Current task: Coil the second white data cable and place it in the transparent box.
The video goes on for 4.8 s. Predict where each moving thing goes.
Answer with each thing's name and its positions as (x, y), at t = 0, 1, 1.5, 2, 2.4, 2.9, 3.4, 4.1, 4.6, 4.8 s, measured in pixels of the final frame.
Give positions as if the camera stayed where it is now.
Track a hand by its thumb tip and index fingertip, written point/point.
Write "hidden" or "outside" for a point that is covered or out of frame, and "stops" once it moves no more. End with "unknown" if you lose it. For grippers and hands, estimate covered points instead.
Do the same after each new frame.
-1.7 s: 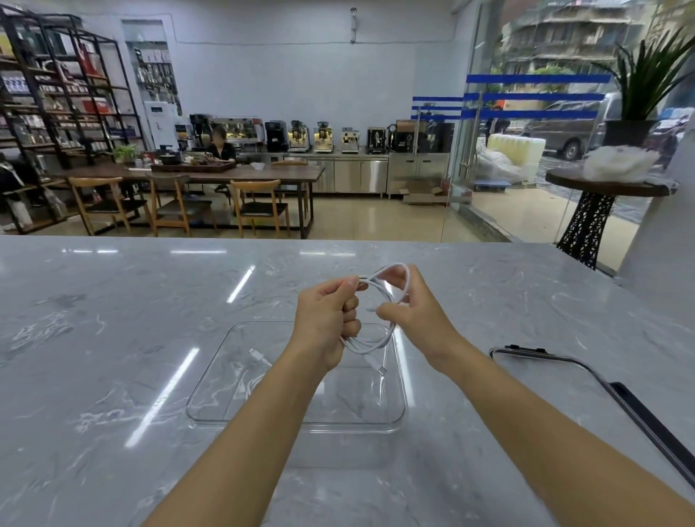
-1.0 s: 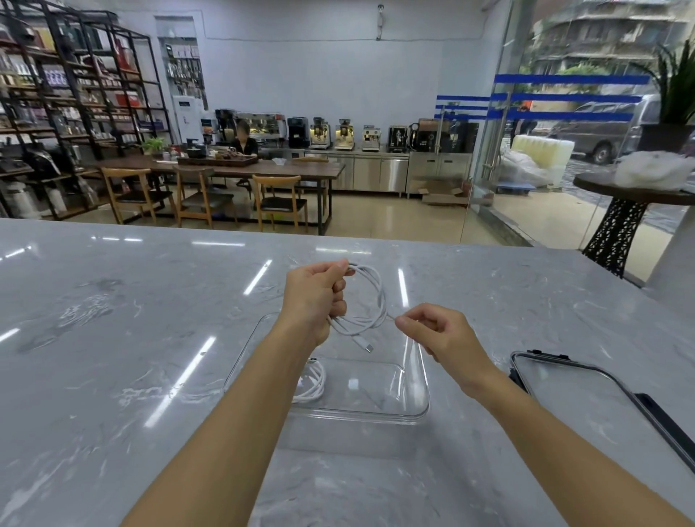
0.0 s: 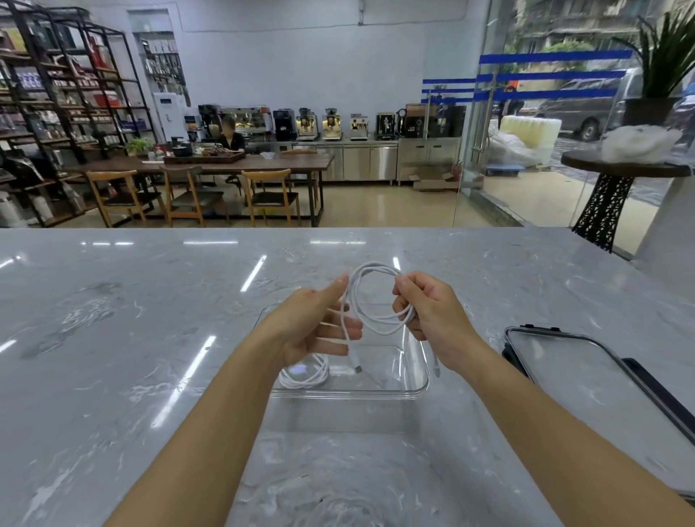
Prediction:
white data cable: (379, 299) (366, 321) (363, 313) (385, 319) (367, 332) (375, 328) (384, 346) (384, 353) (387, 342) (386, 342)
left hand: (350, 280)/(356, 313) (351, 322)/(332, 306) (350, 319)/(360, 309) (319, 325)/(323, 323) (353, 298)/(367, 342) (358, 312)/(363, 313) (365, 319)/(372, 330) (371, 325)/(382, 336) (373, 315)/(380, 325) (373, 314)/(365, 285)
right hand: (397, 275)/(395, 297) (379, 305)/(387, 325) (376, 295)/(378, 312) (396, 295)/(397, 309) (385, 323)/(386, 324) (391, 326)/(390, 298) (395, 331)/(391, 328) (390, 337)/(393, 339) (401, 314)/(398, 317) (388, 316)/(393, 318)

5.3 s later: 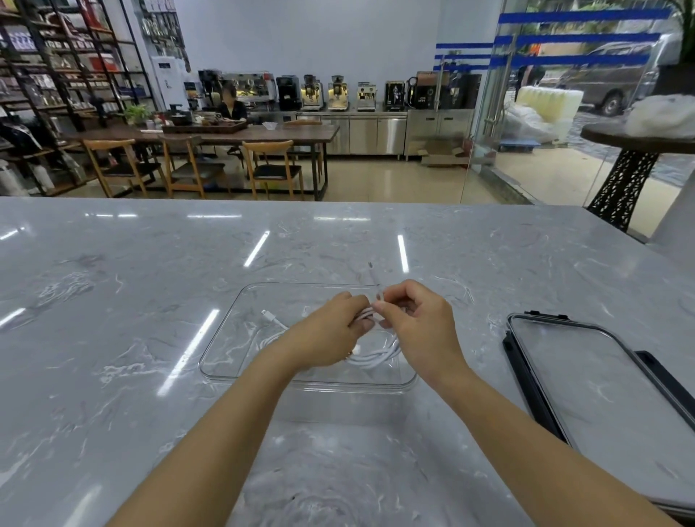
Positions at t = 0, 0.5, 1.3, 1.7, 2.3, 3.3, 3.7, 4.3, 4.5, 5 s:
white data cable: (372, 338) (370, 338) (373, 330) (378, 334) (370, 321) (340, 330) (347, 338) (349, 347) stops
left hand: (373, 320)/(367, 328) (377, 319)/(346, 314) (361, 296)/(351, 302) (351, 311)/(356, 318) (372, 301)/(362, 304) (324, 329)/(326, 320) (333, 332)/(329, 323) (329, 345)/(329, 331) (337, 344)/(334, 323) (377, 275)/(362, 248)
right hand: (374, 302)/(378, 305) (367, 294)/(376, 300) (369, 285)/(378, 290) (370, 294)/(379, 298) (368, 302)/(371, 298) (353, 318)/(353, 312) (361, 322)/(364, 316) (363, 329)/(362, 324) (359, 329)/(361, 325) (374, 290)/(378, 249)

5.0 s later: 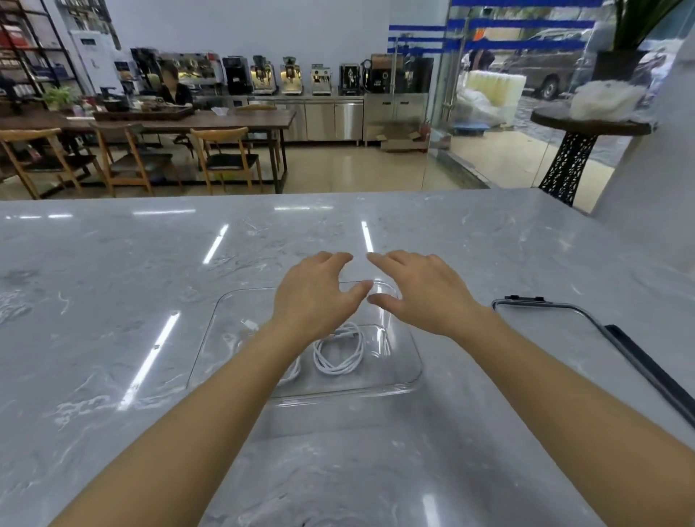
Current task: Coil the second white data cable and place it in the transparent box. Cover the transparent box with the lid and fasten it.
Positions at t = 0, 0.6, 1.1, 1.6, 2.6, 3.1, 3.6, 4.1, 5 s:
clear lid with black latches: (586, 367) (586, 367) (572, 378) (585, 325) (471, 290) (407, 314) (322, 301) (310, 327) (312, 330)
left hand: (370, 275)/(350, 247) (558, 335)/(524, 304) (517, 352)/(508, 327) (528, 297)/(512, 273) (400, 289)/(403, 247) (304, 260)/(333, 267) (209, 314)/(223, 302) (204, 331)/(214, 326) (194, 325)/(210, 338)
right hand: (367, 290)/(366, 247) (607, 342)/(620, 302) (646, 377)/(646, 363) (662, 331)/(666, 316) (640, 263)/(642, 240) (501, 281)/(500, 276) (429, 286)/(436, 286) (413, 314)/(423, 325) (409, 316)/(435, 334)

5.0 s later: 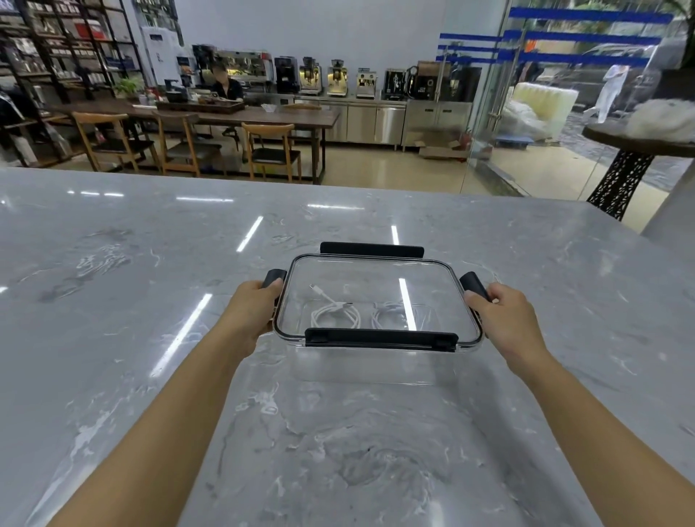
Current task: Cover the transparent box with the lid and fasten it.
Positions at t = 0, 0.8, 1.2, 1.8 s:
left hand: (281, 280)/(292, 293) (297, 274)/(285, 294) (316, 286)/(286, 280) (379, 316)/(377, 276)
right hand: (466, 293)/(491, 310) (463, 288)/(476, 309) (456, 291)/(463, 315) (401, 276)/(401, 247)

